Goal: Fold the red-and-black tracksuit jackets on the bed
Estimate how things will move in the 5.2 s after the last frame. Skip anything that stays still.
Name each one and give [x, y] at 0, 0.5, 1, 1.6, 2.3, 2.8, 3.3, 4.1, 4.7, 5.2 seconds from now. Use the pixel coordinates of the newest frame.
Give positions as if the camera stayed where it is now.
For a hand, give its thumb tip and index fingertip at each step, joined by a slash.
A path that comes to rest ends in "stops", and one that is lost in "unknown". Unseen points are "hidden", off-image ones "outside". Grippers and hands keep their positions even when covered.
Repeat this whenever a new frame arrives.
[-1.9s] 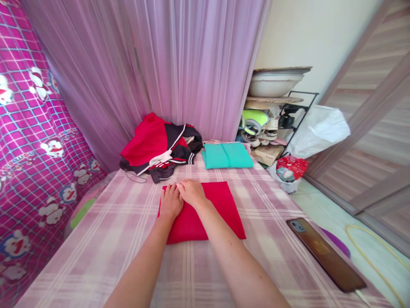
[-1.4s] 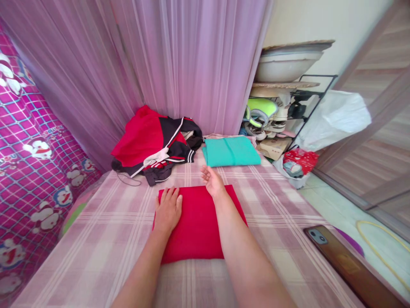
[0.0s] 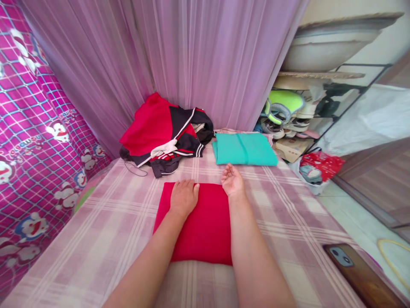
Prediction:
left hand: [198, 186]/[196, 183] [187, 187]/[187, 183] [186, 187]/[186, 183] [184, 185]/[186, 182] [186, 223]/[189, 205] [184, 226]/[187, 208] [168, 222]/[169, 206] [161, 217]/[161, 221] [158, 221]/[157, 228] [188, 235]/[188, 213]
right hand: [229, 167]/[230, 166] [189, 179]/[185, 178] [211, 192]/[212, 185] [232, 208]/[230, 195] [240, 213]/[235, 200] [212, 231]/[210, 213] [234, 227]/[231, 211] [254, 221]/[249, 217] [249, 222]/[250, 212] [213, 238]/[209, 218]

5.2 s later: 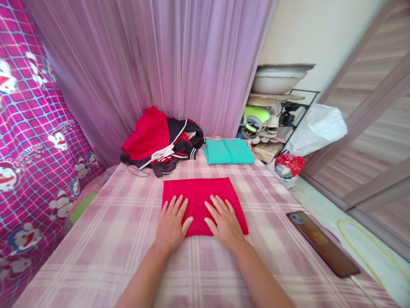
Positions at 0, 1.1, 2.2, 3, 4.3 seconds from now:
left hand: [189, 216]/[188, 200] [189, 216]/[187, 199] [204, 190]/[201, 182] [177, 187]/[174, 181] [175, 187]/[172, 180]
right hand: [209, 215]/[205, 201] [210, 195]/[209, 185] [217, 189]/[218, 183] [203, 201]/[202, 191] [212, 223]/[206, 212]

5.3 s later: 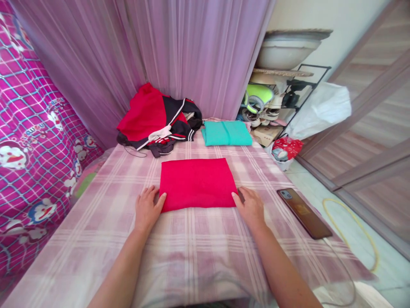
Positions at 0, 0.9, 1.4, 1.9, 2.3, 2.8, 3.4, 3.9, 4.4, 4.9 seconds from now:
folded red jacket: [197, 182] [196, 183] [196, 180] [212, 141] [227, 123] [226, 129] stops
left hand: [163, 194]/[160, 190] [165, 191]/[161, 185] [168, 186]/[166, 179] [192, 143]/[191, 137] [209, 129]/[207, 124] [209, 134]/[203, 128] [198, 145]/[195, 145] [190, 151]/[189, 151] [180, 164]/[182, 162] [171, 180]/[173, 177]
right hand: [234, 193]/[235, 189] [227, 188]/[227, 185] [227, 186]/[226, 180] [241, 143]/[239, 138] [250, 126]/[253, 123] [249, 133]/[251, 131] [226, 146]/[225, 141] [227, 157]/[224, 154] [223, 169]/[219, 166] [225, 187]/[219, 185]

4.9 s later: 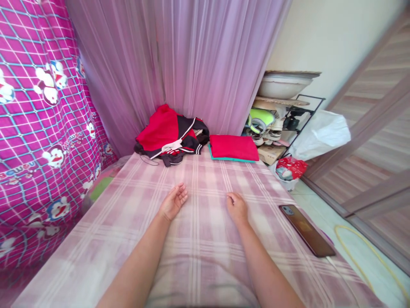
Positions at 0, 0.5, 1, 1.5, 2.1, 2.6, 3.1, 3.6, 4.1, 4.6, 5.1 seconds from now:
red-and-black jacket with white collar: [168, 133] [168, 133] [168, 133] [168, 133] [168, 133] [168, 133] [168, 133] [168, 133] [168, 133] [169, 135] [174, 142]
left hand: [180, 187]/[182, 184] [175, 195]/[178, 191] [176, 195]/[178, 192] [166, 192]/[175, 191] [167, 189]/[173, 184] [169, 185]/[172, 181] [169, 187]/[168, 187] [167, 184]/[172, 181] [182, 155]/[181, 152] [180, 151]/[179, 149] [178, 168]/[179, 169]
right hand: [229, 198]/[224, 196] [230, 204]/[224, 201] [231, 205]/[226, 202] [218, 179]/[215, 179] [218, 178]/[215, 179] [222, 178]/[221, 177] [233, 173]/[232, 171] [232, 172]/[232, 169] stops

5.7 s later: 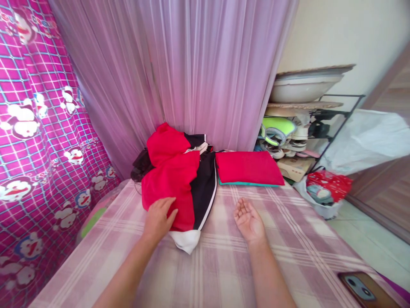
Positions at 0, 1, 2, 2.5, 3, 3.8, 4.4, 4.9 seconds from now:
red-and-black jacket with white collar: [179, 193] [192, 212] [194, 226] [186, 240] [187, 241] [184, 267] [188, 263] [178, 291]
left hand: [176, 211]/[177, 201] [209, 261]/[210, 260] [166, 209]/[165, 200] [145, 212]/[141, 204] [151, 218]/[150, 210] [110, 230]/[113, 232] [162, 209]/[166, 204] [126, 233]/[123, 239]
right hand: [244, 203]/[244, 200] [244, 203]/[244, 201] [244, 203]/[244, 200] [246, 202]/[245, 200] [238, 207]/[237, 205] [277, 240]/[279, 244] [228, 224]/[227, 219] [250, 245]/[252, 244]

